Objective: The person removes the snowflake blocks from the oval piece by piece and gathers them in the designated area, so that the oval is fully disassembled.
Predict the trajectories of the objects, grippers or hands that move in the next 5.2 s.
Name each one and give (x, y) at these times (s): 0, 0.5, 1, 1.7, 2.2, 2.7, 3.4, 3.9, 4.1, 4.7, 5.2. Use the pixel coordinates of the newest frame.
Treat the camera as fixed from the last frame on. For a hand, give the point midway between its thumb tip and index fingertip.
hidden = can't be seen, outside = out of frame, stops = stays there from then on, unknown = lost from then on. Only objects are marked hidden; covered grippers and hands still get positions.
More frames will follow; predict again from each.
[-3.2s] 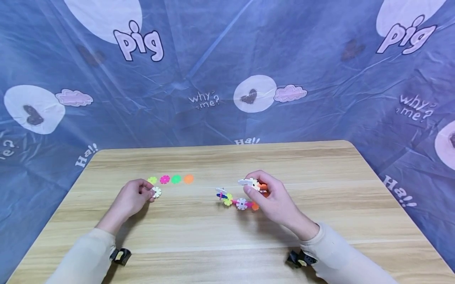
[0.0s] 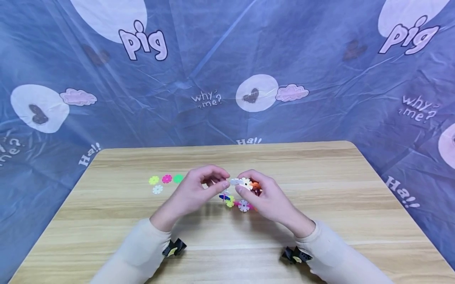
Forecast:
white snowflake block: (235, 181) (229, 179) (230, 179) (230, 180) (228, 180) (226, 180) (209, 177) (201, 179) (198, 182) (188, 181) (186, 184)
left hand: (233, 183) (229, 182) (230, 183) (239, 182) (237, 182) (234, 182) (214, 176) (205, 177) (202, 180) (192, 181) (186, 186)

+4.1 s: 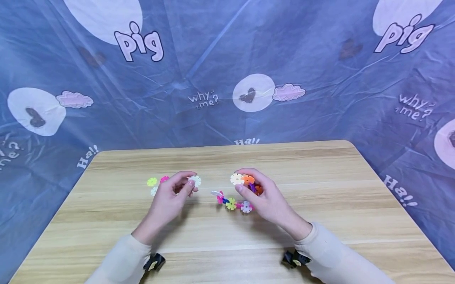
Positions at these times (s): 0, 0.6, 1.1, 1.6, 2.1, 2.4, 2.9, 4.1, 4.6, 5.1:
white snowflake block: (195, 181) (185, 181) (183, 184) (176, 185) (172, 188) (170, 187) stops
left hand: (199, 180) (188, 180) (182, 186) (175, 185) (170, 189) (169, 189) (166, 187) (166, 181) (182, 176) (203, 177)

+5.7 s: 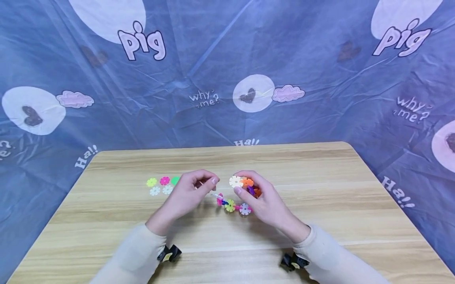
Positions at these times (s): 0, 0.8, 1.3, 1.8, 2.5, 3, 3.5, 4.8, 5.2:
white snowflake block: (236, 182) (230, 183) (223, 181) (222, 182) (220, 182) (217, 181) (216, 183) (188, 182) (183, 181)
orange snowflake block: (247, 183) (240, 183) (233, 181) stops
left hand: (222, 182) (229, 188) (227, 182) (229, 184) (228, 186) (224, 182) (220, 182) (191, 180) (184, 180)

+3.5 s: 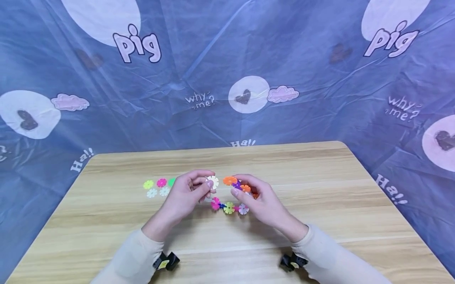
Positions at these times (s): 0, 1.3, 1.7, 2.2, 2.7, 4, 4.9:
white snowflake block: (213, 182) (185, 182) (180, 181) (177, 182) (178, 188) (178, 192) hidden
left hand: (217, 181) (187, 180) (181, 180) (176, 182) (178, 188) (178, 192) (209, 186)

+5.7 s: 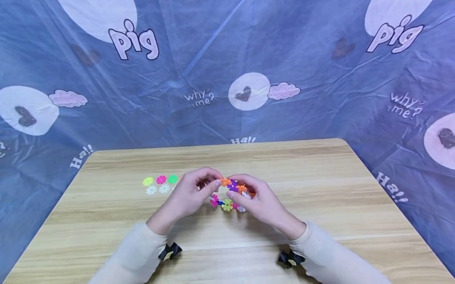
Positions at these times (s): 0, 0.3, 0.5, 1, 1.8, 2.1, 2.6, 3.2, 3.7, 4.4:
orange snowflake block: (225, 181) (220, 180) (220, 181) (218, 182) (216, 181) (215, 182) (203, 176) (192, 171) (191, 173) (195, 175)
left hand: (225, 183) (221, 181) (220, 183) (225, 185) (225, 185) (223, 184) (208, 177) (195, 170) (194, 171) (198, 173)

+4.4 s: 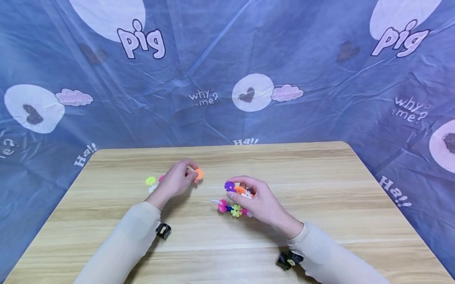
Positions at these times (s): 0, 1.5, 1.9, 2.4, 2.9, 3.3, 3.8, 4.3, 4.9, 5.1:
left hand: (201, 173) (199, 176) (200, 176) (203, 176) (211, 182) (224, 189) (228, 192) (222, 190) stops

